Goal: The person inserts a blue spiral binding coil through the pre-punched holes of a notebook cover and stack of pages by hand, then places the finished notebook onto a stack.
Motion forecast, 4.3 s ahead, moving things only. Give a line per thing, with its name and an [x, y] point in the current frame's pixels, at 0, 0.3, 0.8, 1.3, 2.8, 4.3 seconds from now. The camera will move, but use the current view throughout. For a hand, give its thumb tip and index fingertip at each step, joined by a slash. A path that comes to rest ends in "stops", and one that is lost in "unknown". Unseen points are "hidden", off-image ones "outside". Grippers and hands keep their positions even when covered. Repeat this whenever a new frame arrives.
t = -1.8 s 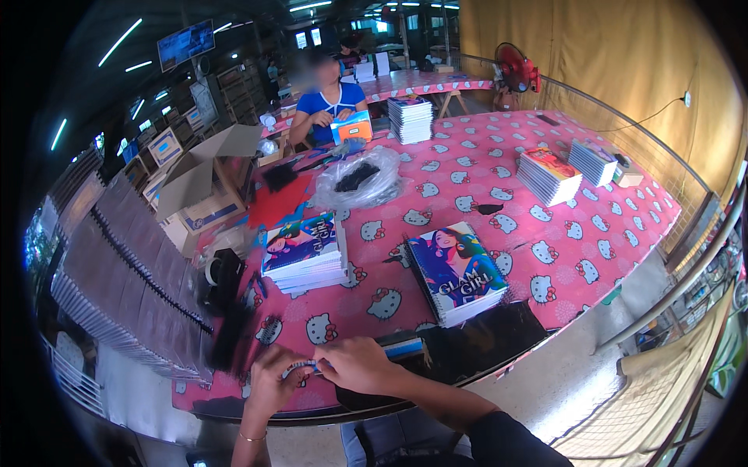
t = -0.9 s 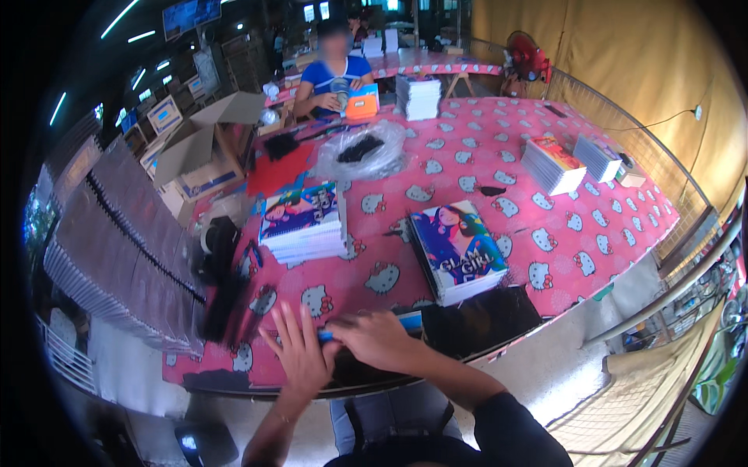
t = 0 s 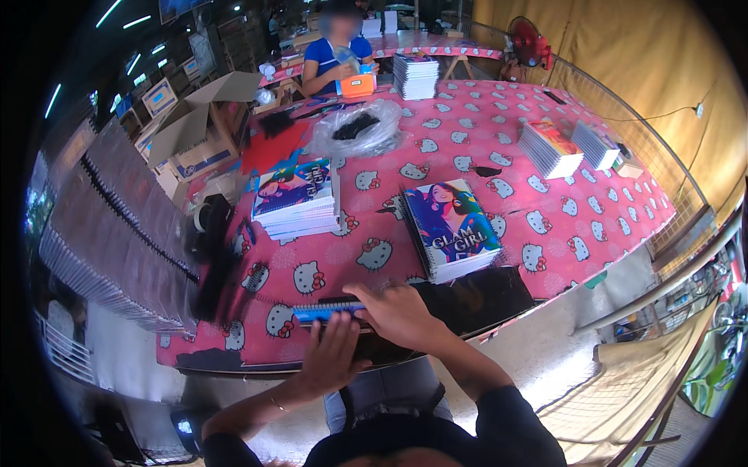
Glam Girl notebook with purple cover: [354, 314] [353, 314] [344, 310] [335, 312] [326, 313] [455, 220]
left hand: [365, 350]/[344, 311] [370, 358]/[356, 323] [370, 340]/[346, 298] [377, 322]/[355, 278] [352, 313]/[358, 300] [286, 205]/[289, 194]
right hand: [362, 314]/[352, 290] [390, 315]/[388, 274] [371, 316]/[373, 296] [377, 320]/[371, 306] [388, 307]/[385, 295] [398, 293]/[407, 249]

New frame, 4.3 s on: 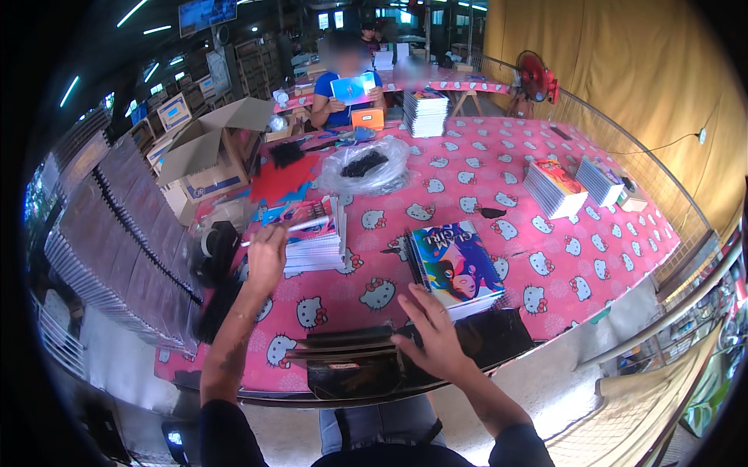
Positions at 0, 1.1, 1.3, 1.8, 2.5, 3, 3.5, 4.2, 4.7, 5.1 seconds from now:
Glam Girl notebook with purple cover: [289, 226] [343, 351] [346, 351] [360, 345] [354, 344] [356, 343] [358, 343] [364, 338] [364, 342] [349, 345]
thin spiral binding coil: hidden hidden hidden [235, 326] [272, 350] [276, 344] [296, 345] [318, 336] [332, 337] [330, 339]
left hand: [289, 243]/[292, 232] [335, 361]/[325, 334] [301, 372]/[285, 344] [254, 297]/[250, 297] [300, 353]/[297, 341] [310, 351]/[303, 328] [346, 373]/[314, 338] [348, 348]/[321, 310] [359, 353]/[350, 331] [372, 381]/[350, 344]
right hand: [395, 335]/[406, 293] [377, 357]/[381, 327] [379, 356]/[389, 325] [392, 352]/[406, 311] [314, 343]/[316, 338] [330, 345]/[331, 341] [341, 344]/[336, 335] [352, 343]/[350, 334] [394, 348]/[395, 321] [377, 348]/[377, 339]

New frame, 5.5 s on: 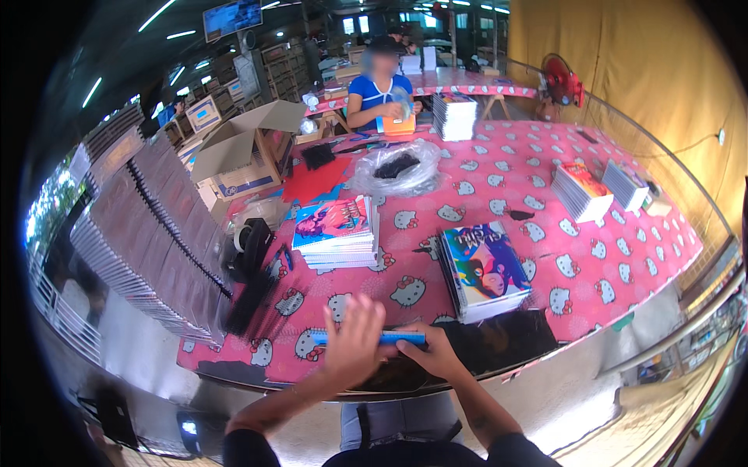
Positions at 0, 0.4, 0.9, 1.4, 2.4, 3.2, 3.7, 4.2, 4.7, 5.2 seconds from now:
Glam Girl notebook with purple cover: [369, 339] [360, 342] [360, 339] [362, 340] [365, 338] [404, 279] [482, 264] stops
Glam Girl notebook with pink and blue cover: [333, 221] [333, 221] [333, 221] [333, 221] [333, 221] [333, 221] [333, 221] [331, 227] [386, 309] [383, 322]
thin spiral binding coil: [355, 333] [350, 335] [353, 331] [357, 334] [362, 334] [397, 264] [448, 276] stops
left hand: [392, 355]/[371, 313] [409, 376]/[387, 334] [421, 384]/[400, 339] [397, 347]/[394, 333] [394, 349]/[394, 339] [374, 277]/[387, 263] [445, 283]/[467, 279] [329, 257]/[334, 242] [375, 293]/[390, 276] [378, 321]/[398, 306]
right hand: [398, 347]/[397, 336] [395, 349]/[387, 334] [397, 352]/[390, 335] [402, 349]/[403, 330] [414, 347]/[415, 339] [525, 290]/[533, 273] [526, 293]/[527, 277] [452, 356]/[453, 346] [424, 338]/[431, 323] [415, 349]/[423, 328]

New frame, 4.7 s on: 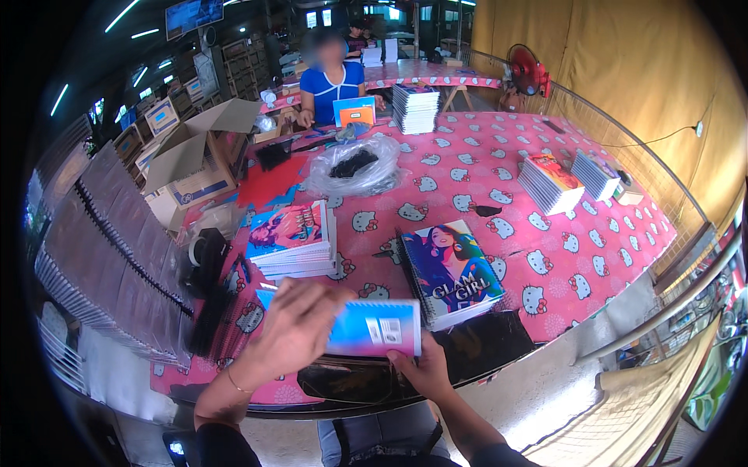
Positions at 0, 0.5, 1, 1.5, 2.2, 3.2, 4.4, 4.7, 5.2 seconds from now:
Glam Girl notebook with pink and blue cover: [347, 325] [345, 339] [324, 353] [340, 350] [331, 356] [339, 356] [354, 357] [350, 360] [344, 361]
thin spiral binding coil: hidden hidden hidden hidden [260, 360] [265, 352] [297, 340] [307, 346] [310, 349]
left hand: [331, 313]/[345, 294] [338, 343]/[358, 326] [273, 352]/[260, 333] [278, 346]/[273, 326] [279, 355]/[274, 343] [293, 356]/[288, 342] [343, 376]/[315, 342] [353, 384]/[330, 346] [343, 366]/[331, 339]
right hand: [391, 352]/[397, 335] [382, 362]/[390, 340] [357, 362]/[374, 326] [376, 350]/[383, 336] [304, 350]/[302, 340] [307, 352]/[303, 343] [347, 358]/[341, 345] [348, 359]/[342, 338] [372, 363]/[369, 346]

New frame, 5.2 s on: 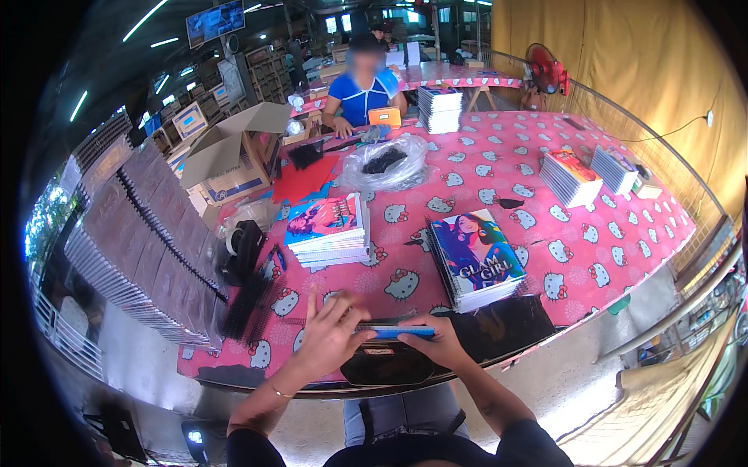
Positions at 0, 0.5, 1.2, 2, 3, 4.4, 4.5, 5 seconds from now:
Glam Girl notebook with pink and blue cover: [378, 333] [370, 332] [359, 338] [364, 339] [358, 335] stops
thin spiral binding coil: [345, 326] [336, 327] [328, 334] [340, 332] [326, 331] [343, 330] stops
left hand: [375, 342]/[364, 317] [383, 355]/[366, 315] [399, 351]/[379, 314] [378, 344]/[370, 332] [393, 367]/[366, 330] [390, 337]/[390, 327] stops
right hand: [402, 340]/[400, 324] [395, 335]/[399, 318] [397, 341]/[393, 327] [389, 342]/[385, 331] [388, 340]/[387, 317] [404, 337]/[403, 325] stops

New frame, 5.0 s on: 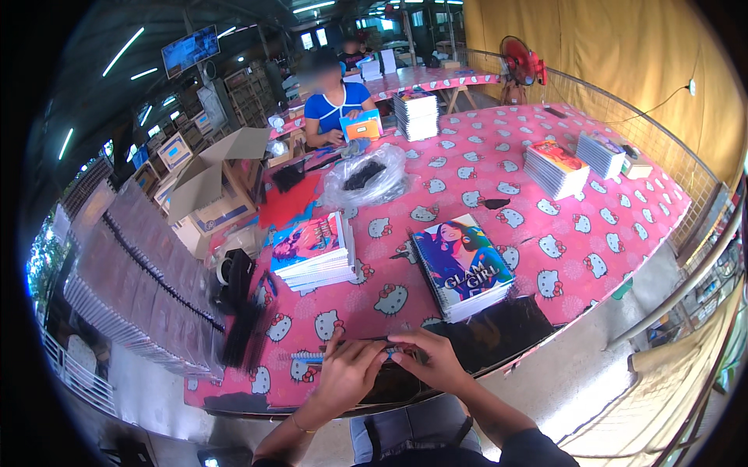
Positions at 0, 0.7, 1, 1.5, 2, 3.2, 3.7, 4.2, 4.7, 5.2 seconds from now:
Glam Girl notebook with pink and blue cover: [349, 356] [352, 358] [351, 358] [351, 357] [350, 311] [459, 259] stops
Glam Girl notebook with pink and blue cover: [307, 241] [307, 241] [307, 241] [307, 241] [307, 241] [304, 248] [378, 332] [384, 342] [384, 348] [369, 352]
thin spiral binding coil: [331, 353] [334, 354] [333, 355] [334, 353] [320, 338] hidden hidden hidden hidden hidden
left hand: [383, 359]/[381, 348] [386, 361]/[383, 351] [385, 361]/[384, 350] [384, 362]/[385, 350] [320, 321]/[306, 291] [304, 277]/[308, 264] [343, 335]/[355, 309] [361, 352]/[372, 326] [325, 361]/[317, 345] [281, 318]/[277, 313]
right hand: [396, 354]/[393, 342] [405, 356]/[404, 351] [395, 355]/[404, 348] [397, 360]/[397, 350] [378, 379]/[368, 361] [389, 354]/[381, 333] [415, 345]/[417, 322] [412, 356]/[412, 342] [408, 353]/[416, 326] [345, 374]/[334, 357]

